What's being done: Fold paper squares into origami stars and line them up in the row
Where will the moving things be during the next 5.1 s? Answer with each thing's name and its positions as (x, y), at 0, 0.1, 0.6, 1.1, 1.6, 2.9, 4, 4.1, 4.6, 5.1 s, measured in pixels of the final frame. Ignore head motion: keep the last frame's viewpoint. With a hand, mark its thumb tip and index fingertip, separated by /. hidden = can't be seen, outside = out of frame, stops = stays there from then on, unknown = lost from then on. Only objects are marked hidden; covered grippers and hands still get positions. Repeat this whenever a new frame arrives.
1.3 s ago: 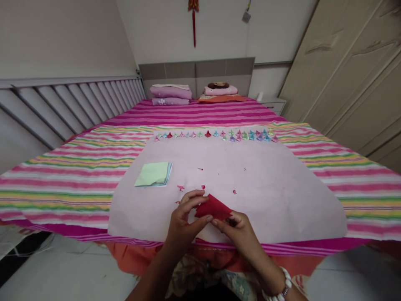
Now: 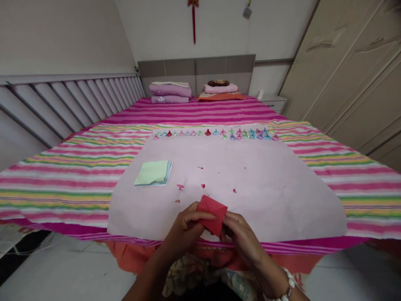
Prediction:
red origami paper: (212, 214) (212, 215) (212, 206) (213, 209) (213, 213) (217, 214) (211, 214) (213, 217) (214, 214) (211, 206)
left hand: (206, 225)/(218, 219) (205, 226)/(218, 218) (209, 213)/(210, 208) (211, 215)/(213, 205) (211, 215)/(213, 216) (211, 213)/(210, 222) (213, 214)/(214, 206) (211, 216)/(214, 205) (217, 224)/(217, 207) (214, 210)/(213, 213)
right hand: (218, 213)/(217, 231) (222, 213)/(222, 230) (212, 215)/(212, 220) (214, 215)/(216, 219) (215, 215)/(221, 197) (219, 205)/(219, 214) (217, 210)/(210, 212) (217, 212)/(210, 211) (220, 208)/(218, 206) (211, 214)/(217, 221)

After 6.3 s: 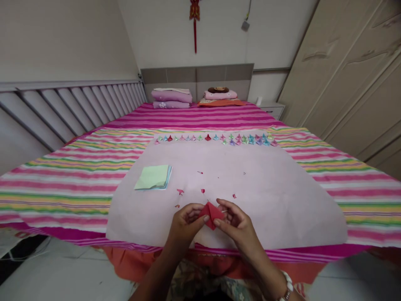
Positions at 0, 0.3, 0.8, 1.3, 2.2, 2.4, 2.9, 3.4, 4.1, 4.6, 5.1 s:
red origami paper: (212, 215) (212, 215) (214, 217) (214, 215) (214, 217) (215, 218) (213, 220) (218, 220) (217, 215) (224, 208) (224, 214)
left hand: (210, 216)/(208, 210) (210, 216)/(208, 211) (213, 220)/(212, 213) (209, 218)/(213, 216) (212, 223)/(213, 213) (210, 218)/(214, 216) (211, 215)/(212, 214) (216, 221)/(209, 226) (213, 212)/(212, 212) (224, 214)/(223, 204) (215, 213)/(223, 210)
right hand: (214, 220)/(216, 201) (216, 218)/(214, 207) (217, 217)/(218, 214) (221, 219)/(219, 217) (216, 220)/(214, 210) (216, 219)/(212, 215) (216, 217)/(222, 223) (219, 210)/(222, 222) (219, 208)/(219, 216) (224, 210)/(220, 211) (227, 212)/(222, 207)

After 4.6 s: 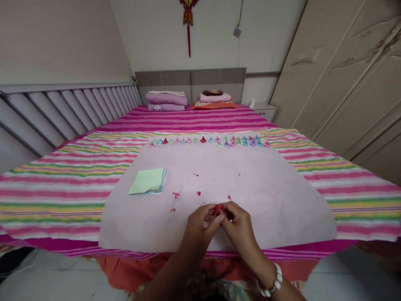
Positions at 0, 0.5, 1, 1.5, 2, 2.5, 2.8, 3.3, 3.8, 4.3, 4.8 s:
red origami paper: (219, 210) (219, 217) (217, 210) (215, 217) (214, 216) (214, 216) (216, 213) (216, 219) (216, 217) (215, 212) (215, 213)
left hand: (219, 216)/(218, 206) (210, 216)/(218, 212) (216, 216)/(218, 215) (218, 211)/(217, 210) (213, 206)/(212, 214) (215, 207)/(214, 213) (216, 214)/(210, 208) (216, 221)/(212, 218) (213, 218)/(214, 218) (216, 219)/(209, 216) (215, 211)/(215, 221)
right hand: (220, 212)/(215, 214) (222, 214)/(217, 209) (221, 208)/(217, 206) (215, 215)/(218, 214) (208, 218)/(211, 227) (213, 221)/(214, 213) (220, 215)/(223, 210) (217, 220)/(218, 217) (220, 221)/(220, 217) (218, 219)/(220, 205) (217, 216)/(218, 197)

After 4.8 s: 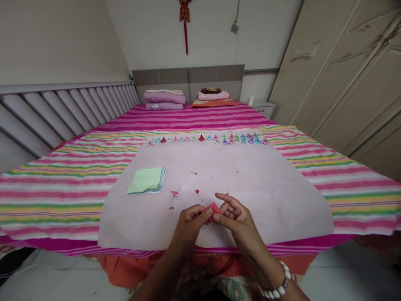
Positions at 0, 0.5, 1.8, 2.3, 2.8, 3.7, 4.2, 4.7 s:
red origami paper: (212, 211) (211, 205) (215, 209) (217, 214) (218, 211) (214, 209) (213, 206) (211, 194)
left hand: (213, 209)/(212, 218) (214, 207)/(213, 216) (216, 207)/(216, 209) (214, 211)/(217, 208) (218, 213)/(214, 214) (213, 207)/(215, 208) (212, 201)/(209, 209) (210, 189)/(206, 201)
right hand: (214, 214)/(216, 195) (217, 208)/(220, 190) (217, 208)/(215, 205) (220, 210)/(220, 208) (222, 208)/(218, 199) (217, 206)/(216, 209) (216, 201)/(217, 205) (214, 188)/(215, 189)

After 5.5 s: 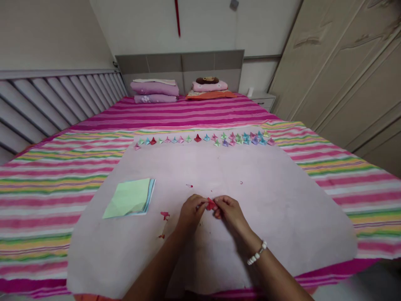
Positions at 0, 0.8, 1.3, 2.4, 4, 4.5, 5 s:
red origami paper: (211, 204) (210, 205) (209, 205) (211, 205) (209, 145) stops
right hand: (214, 198)/(214, 202) (214, 202)/(212, 205) (218, 205)/(215, 206) (221, 211)/(212, 207) (215, 147)/(211, 149) (210, 145)/(209, 145) (210, 180)/(207, 180)

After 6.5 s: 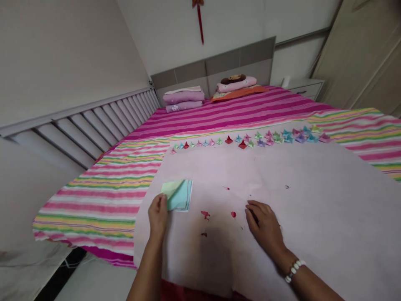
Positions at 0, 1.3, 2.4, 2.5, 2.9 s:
light green paper square: (172, 188) (249, 255) (241, 233) (241, 233) (237, 231)
left hand: (167, 196)/(168, 195) (226, 265)/(214, 211) (229, 239)/(232, 236) (233, 241)/(231, 229) (226, 231)/(223, 213)
right hand: (247, 210)/(244, 207) (275, 241)/(264, 202) (275, 248)/(275, 243) (272, 244)/(272, 224) (261, 250)/(256, 238)

